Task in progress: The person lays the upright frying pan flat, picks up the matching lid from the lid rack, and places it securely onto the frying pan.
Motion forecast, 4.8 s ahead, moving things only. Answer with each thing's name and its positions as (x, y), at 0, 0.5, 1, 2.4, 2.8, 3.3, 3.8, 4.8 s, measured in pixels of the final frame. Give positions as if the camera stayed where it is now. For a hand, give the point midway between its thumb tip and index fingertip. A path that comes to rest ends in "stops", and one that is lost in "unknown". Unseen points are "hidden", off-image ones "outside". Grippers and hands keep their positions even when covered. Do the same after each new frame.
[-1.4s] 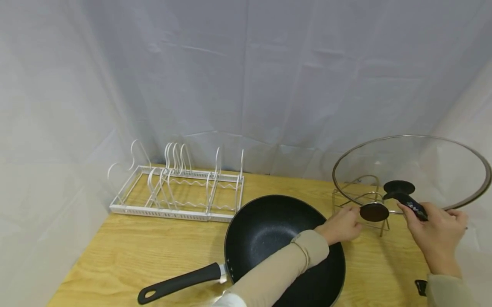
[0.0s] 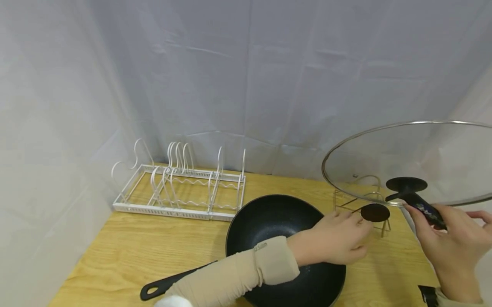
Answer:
glass lid with black handle: (415, 165) (403, 178) (388, 192) (329, 221) (324, 226) (314, 232) (306, 238) (292, 246)
left hand: (358, 237) (336, 262) (311, 286) (214, 267) (203, 273) stops
right hand: (410, 206) (402, 223) (394, 239) (351, 253) (347, 250) (331, 240) (318, 236) (297, 233)

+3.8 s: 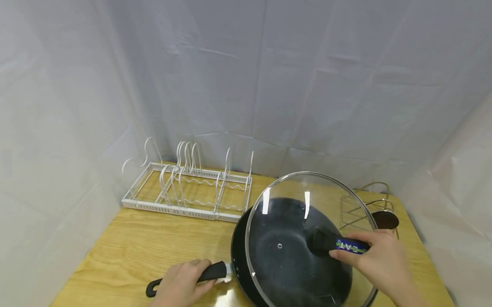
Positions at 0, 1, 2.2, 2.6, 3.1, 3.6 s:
glass lid with black handle: (312, 242) (298, 250) (293, 255) (291, 250) (291, 254) (292, 255)
right hand: (325, 241) (303, 237) (295, 240) (293, 238) (294, 242) (297, 243)

